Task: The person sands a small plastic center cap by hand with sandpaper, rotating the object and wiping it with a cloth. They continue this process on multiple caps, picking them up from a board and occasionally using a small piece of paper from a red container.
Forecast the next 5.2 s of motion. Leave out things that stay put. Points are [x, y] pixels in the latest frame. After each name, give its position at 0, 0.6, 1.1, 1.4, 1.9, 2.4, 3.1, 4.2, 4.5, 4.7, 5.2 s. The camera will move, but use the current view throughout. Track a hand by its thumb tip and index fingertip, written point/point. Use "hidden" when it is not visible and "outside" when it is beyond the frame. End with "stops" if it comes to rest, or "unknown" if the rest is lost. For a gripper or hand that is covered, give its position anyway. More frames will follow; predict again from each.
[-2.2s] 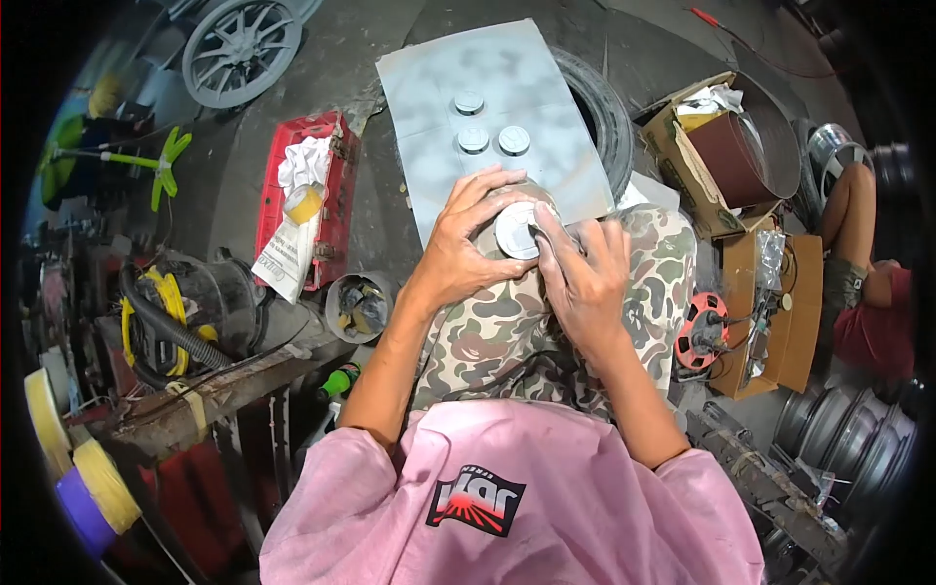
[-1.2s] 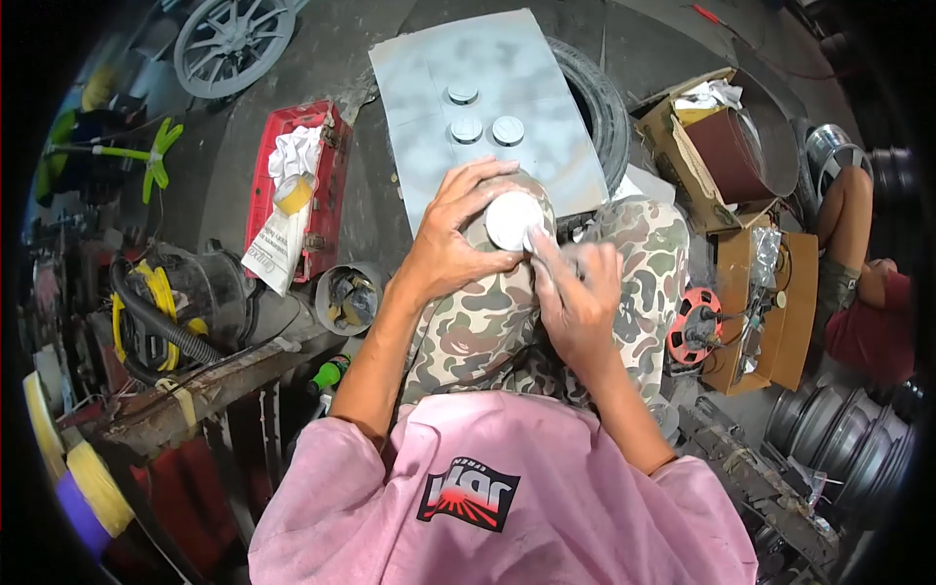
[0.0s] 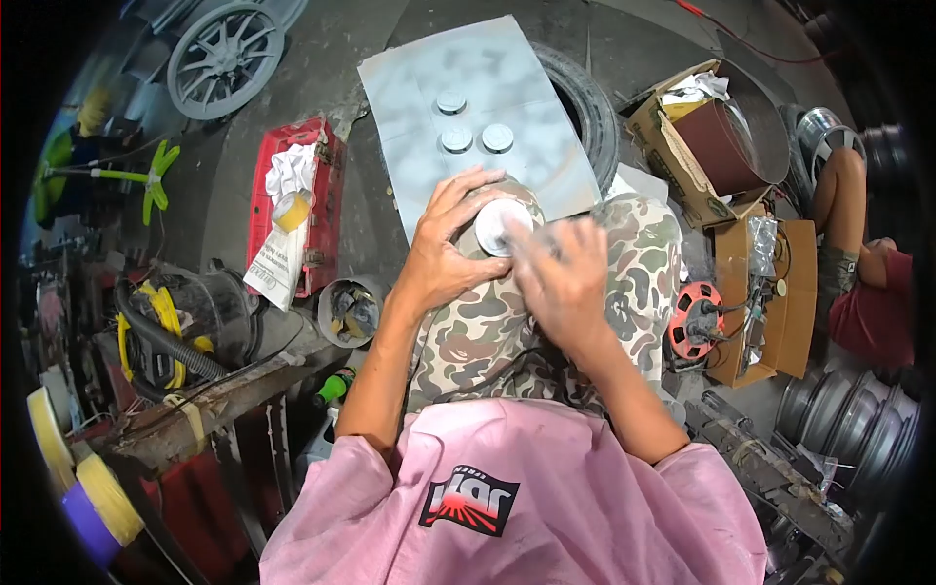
gray plastic center cap: [503, 227] [499, 228] [500, 225] [499, 226] [505, 228] [493, 214] [498, 105] stops
gray plastic center cap: [450, 101] [450, 101] [450, 101] [450, 101] [450, 101] [450, 101] hidden [505, 216] [501, 210] [512, 213] [537, 220]
folded piece of sandpaper: [512, 234] [564, 209] [516, 256] [510, 249] [492, 274] [484, 247] [590, 176] [511, 192] [509, 214] [517, 252] [542, 195]
left hand: [500, 263]/[507, 196] [502, 266]/[503, 201] [504, 261]/[504, 200] [504, 260]/[505, 200] [509, 253]/[507, 195] [503, 250]/[496, 185] [510, 120]/[490, 87] [508, 244]/[511, 184] [507, 244]/[512, 189] [513, 246]/[507, 185] [507, 241]/[508, 188]
right hand: [517, 259]/[506, 212] [559, 254]/[552, 212] [524, 281]/[515, 230] [525, 285]/[514, 236] [511, 293]/[490, 255] [507, 268]/[485, 232] [589, 184]/[593, 171] [521, 229]/[519, 186] [509, 241]/[508, 204] [527, 279]/[527, 246] [541, 248]/[555, 204]

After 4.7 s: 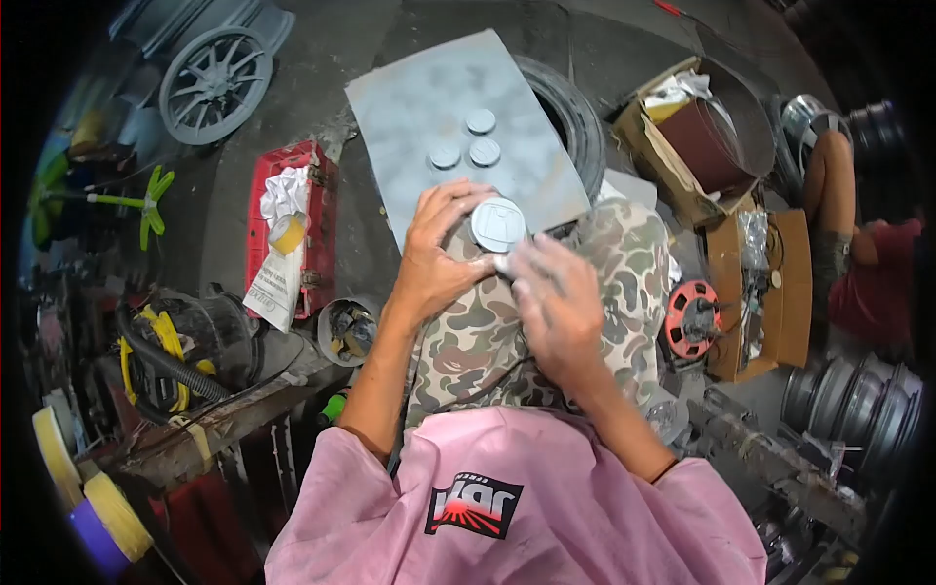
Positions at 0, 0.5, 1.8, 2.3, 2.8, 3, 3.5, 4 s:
folded piece of sandpaper: [506, 263] [525, 206] [521, 243] [500, 238] [503, 229] [490, 281] [535, 234] [536, 231]
left hand: [502, 257]/[493, 198] [497, 253]/[495, 202] [487, 269]/[486, 207] [494, 269]/[493, 208] [496, 269]/[490, 209] [493, 269]/[488, 209] [499, 278]/[486, 212] [502, 245]/[492, 213]
right hand: [518, 288]/[515, 256] [528, 257]/[538, 213] [511, 268]/[511, 237] [512, 259]/[498, 222] [511, 261]/[491, 221] [502, 285]/[485, 262] [531, 245]/[529, 227] [526, 231]/[518, 223]

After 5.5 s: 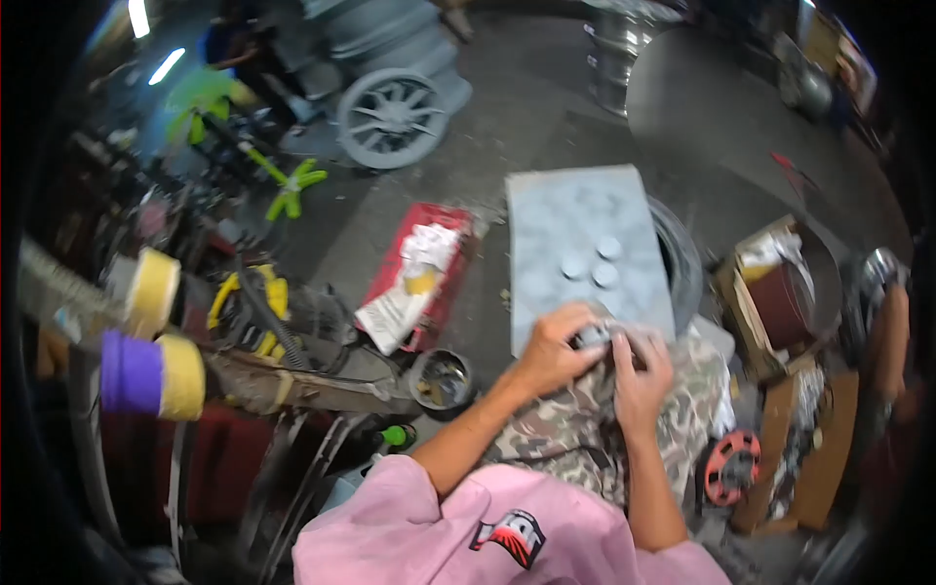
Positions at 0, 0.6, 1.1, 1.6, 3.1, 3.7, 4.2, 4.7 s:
gray plastic center cap: [592, 336] [609, 329] [598, 333] [611, 332] [608, 331] [599, 328] [608, 323] [627, 338]
folded piece of sandpaper: [622, 332] [638, 329] [627, 333] [638, 334] [638, 334] [632, 335] [640, 332] [636, 357]
left hand: [597, 348]/[598, 325] [605, 346]/[604, 321] [597, 347]/[600, 321] [602, 349]/[605, 326] [604, 346]/[604, 319] [601, 343]/[606, 321] [616, 340]/[612, 323] [628, 338]/[630, 324]
right hand: [611, 343]/[616, 330] [638, 330]/[632, 325] [622, 341]/[621, 326] [640, 337]/[635, 331] [635, 335]/[627, 332] [620, 349]/[624, 335] [633, 330]/[622, 326] [635, 338]/[624, 331]

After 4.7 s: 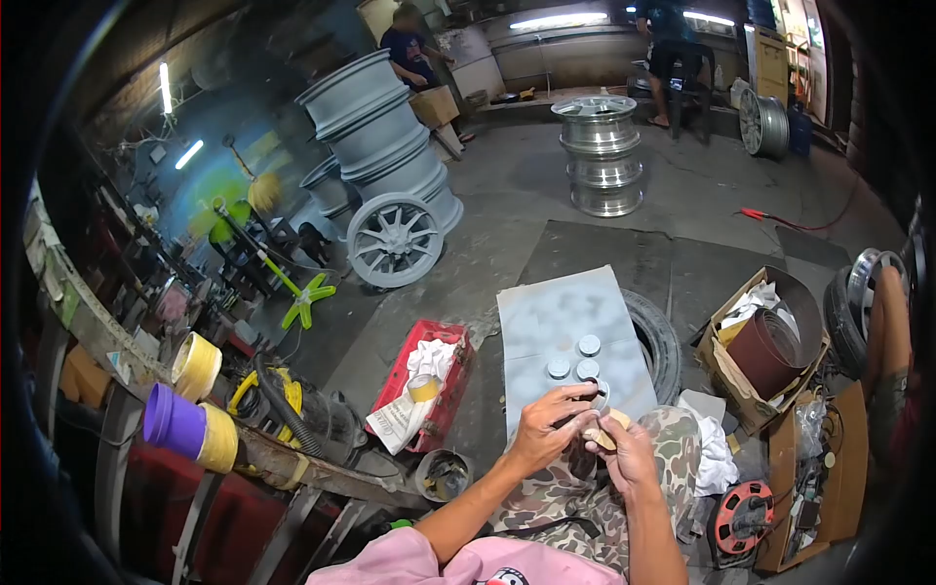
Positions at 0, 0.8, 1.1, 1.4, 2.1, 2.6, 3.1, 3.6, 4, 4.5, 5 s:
gray plastic center cap: [591, 415] [566, 382] [554, 389] [552, 392] [561, 393] [563, 396] [561, 397] [569, 395] [613, 366] [613, 376] [609, 381]
folded piece of sandpaper: [607, 431] [619, 427] [614, 427] [630, 428] [630, 426] [614, 430] [608, 432] [604, 432] [625, 390] [612, 395] [599, 399]
left hand: [591, 415]/[592, 403] [542, 369]/[564, 366] [558, 378]/[568, 371] [567, 384]/[570, 378] [544, 362]/[578, 378] [546, 364]/[577, 379] [544, 363]/[575, 379] [551, 365]/[576, 380] [601, 340]/[623, 353] [600, 351]/[620, 363] [599, 355]/[617, 368]
right hand: [603, 416]/[594, 411] [611, 427]/[605, 433] [605, 431]/[607, 430] [609, 429]/[612, 420] [621, 422]/[623, 431] [607, 433]/[614, 424] [602, 436]/[608, 421] [597, 433]/[601, 408] [613, 407]/[621, 379] [603, 411]/[612, 383] [599, 417]/[602, 389]

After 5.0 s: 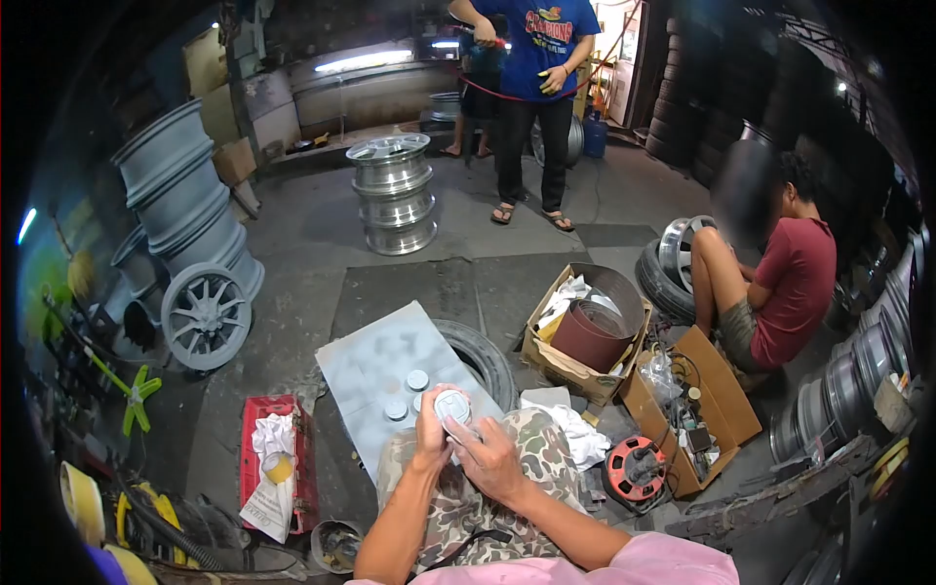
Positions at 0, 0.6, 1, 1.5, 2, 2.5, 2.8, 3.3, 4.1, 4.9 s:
folded piece of sandpaper: [450, 426] [443, 416] [445, 438] [445, 410] [458, 403] [465, 410] [466, 405] [459, 395] [441, 409] [453, 427]
left hand: [434, 387]/[456, 393] [436, 389]/[456, 393] [430, 389]/[449, 395] [441, 386]/[461, 389] [441, 388]/[457, 391] [429, 385]/[446, 388] [434, 386]/[451, 390] [439, 392]/[454, 396] [433, 392]/[450, 393] [417, 388]/[434, 388]
right hand: [458, 441]/[450, 416] [450, 430]/[439, 408] [457, 449]/[444, 424] [453, 432]/[445, 404] [461, 418]/[457, 392] [468, 428]/[461, 405] [467, 424]/[461, 400] [464, 414]/[456, 389] [451, 434]/[440, 404] [460, 438]/[452, 421]

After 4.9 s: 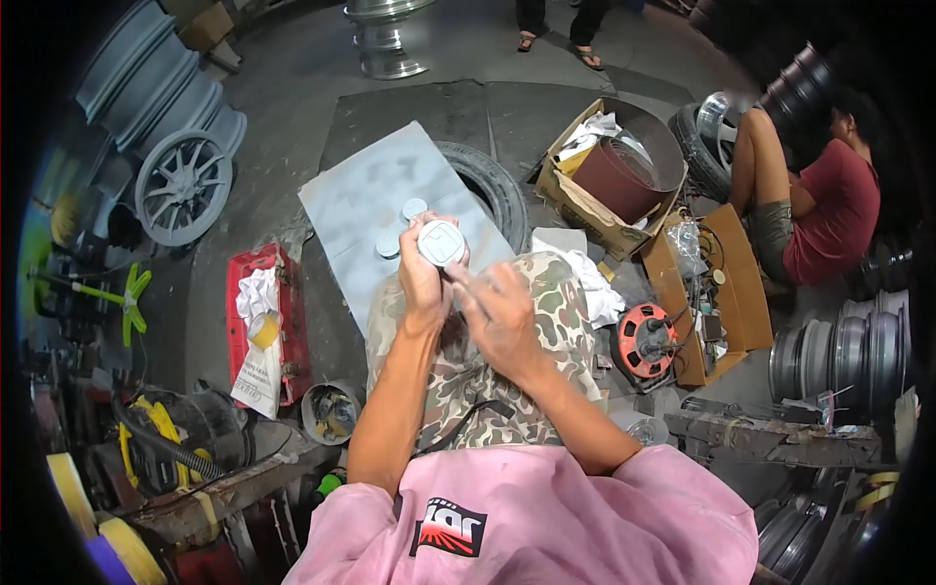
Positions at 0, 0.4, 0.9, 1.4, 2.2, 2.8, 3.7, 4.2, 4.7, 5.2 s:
gray plastic center cap: [440, 243] [440, 243] [451, 248] [376, 224] [365, 275] [355, 279] [480, 317] [470, 320] stops
folded piece of sandpaper: [455, 273] [474, 252] [469, 237] [647, 298] [587, 274] [606, 292] [650, 244] [570, 225] [613, 251] [583, 231]
white cloth rag: [595, 290] [595, 290] [595, 290] [595, 290] [562, 284] [582, 268] [531, 250] stops
small beige sandpaper scrap: hidden hidden hidden hidden hidden hidden [311, 308] [311, 308] [348, 308] [315, 291]
left hand: [410, 221]/[432, 220] [412, 221]/[433, 219] [424, 223]/[447, 224] [401, 208]/[388, 197] [372, 243]/[377, 242] [370, 254]/[368, 247] [468, 345]/[440, 302] [461, 354]/[428, 300] [352, 316]/[352, 316] [303, 291]/[319, 291]
right hand: [462, 289]/[453, 266] [471, 277]/[466, 247] [471, 269]/[462, 238] [637, 302]/[642, 293] [581, 280]/[582, 273] [597, 291]/[610, 279] [633, 245]/[631, 257] [571, 233]/[569, 221] [587, 251]/[592, 247] [569, 225]/[574, 234]

